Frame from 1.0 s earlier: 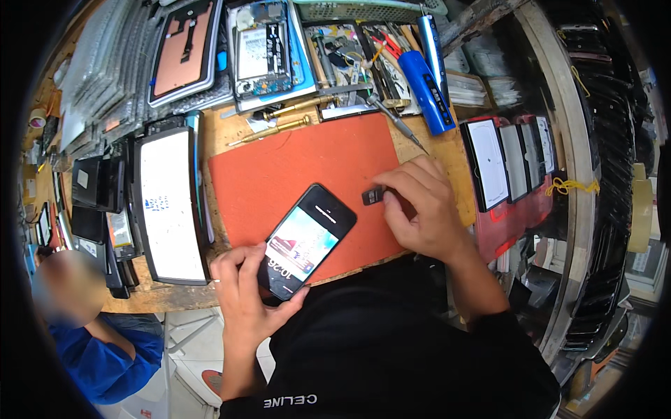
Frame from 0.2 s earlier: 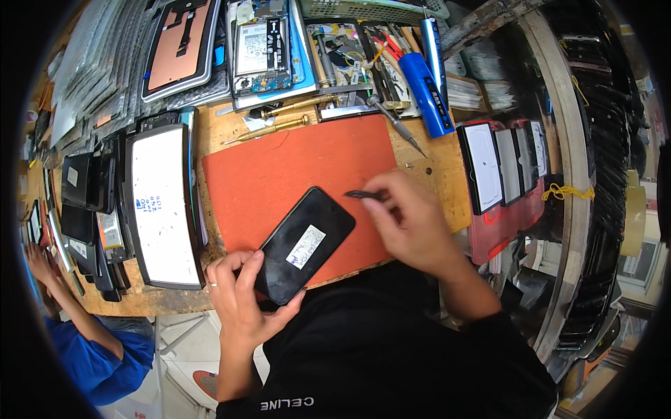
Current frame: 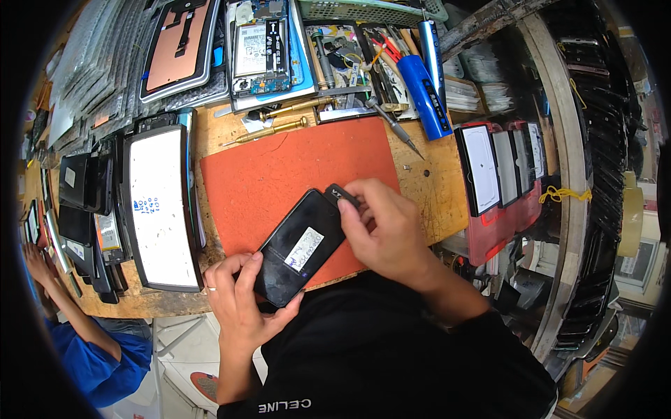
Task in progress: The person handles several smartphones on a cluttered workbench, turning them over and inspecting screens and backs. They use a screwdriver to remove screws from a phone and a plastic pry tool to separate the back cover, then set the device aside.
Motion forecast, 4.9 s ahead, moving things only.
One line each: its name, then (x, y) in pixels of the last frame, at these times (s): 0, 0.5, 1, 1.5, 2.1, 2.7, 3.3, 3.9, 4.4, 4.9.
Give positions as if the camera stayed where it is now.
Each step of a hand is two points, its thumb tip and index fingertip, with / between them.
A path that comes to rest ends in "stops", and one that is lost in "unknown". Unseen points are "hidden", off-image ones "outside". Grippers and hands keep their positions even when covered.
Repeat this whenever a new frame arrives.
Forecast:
black smartphone with white sticker: (301, 247) (301, 249) (300, 250) (324, 215) (327, 227) (321, 250) (285, 241) (282, 263) (278, 266) (281, 284)
small black pry tool: (342, 197) (349, 206) (332, 205) (363, 186) (360, 199) (352, 233) (366, 201) (384, 145) stops
left hand: (293, 295)/(255, 254) (292, 296)/(257, 255) (302, 295)/(265, 244) (340, 228)/(311, 167) (365, 226)/(311, 201) (376, 256)/(307, 236) (325, 230)/(286, 219) (302, 241)/(274, 241) (280, 272)/(272, 259) (272, 287)/(267, 281)
right hand: (346, 205)/(352, 196) (347, 212)/(353, 201) (343, 220)/(342, 204) (370, 205)/(369, 175) (378, 225)/(373, 203) (375, 262)/(370, 243) (388, 225)/(377, 195) (330, 279)/(316, 262) (319, 292)/(302, 276) (300, 295)/(304, 289)

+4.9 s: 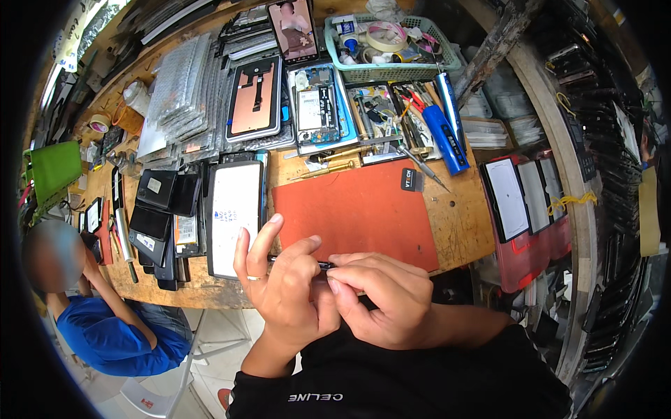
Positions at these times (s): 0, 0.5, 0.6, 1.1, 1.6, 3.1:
black smartphone with white sticker: (323, 269) (295, 285) (316, 284) (296, 271) (293, 271) (330, 279)
left hand: (317, 276)/(313, 266) (304, 274)/(286, 279) (298, 271)/(278, 277) (297, 265)/(283, 267) (271, 262)/(263, 268) (310, 274)/(303, 277)
right hand: (336, 279)/(338, 270) (327, 287)/(330, 280) (332, 280)/(334, 273) (309, 267)/(306, 264) (319, 283)/(324, 281) (363, 292)/(335, 270)

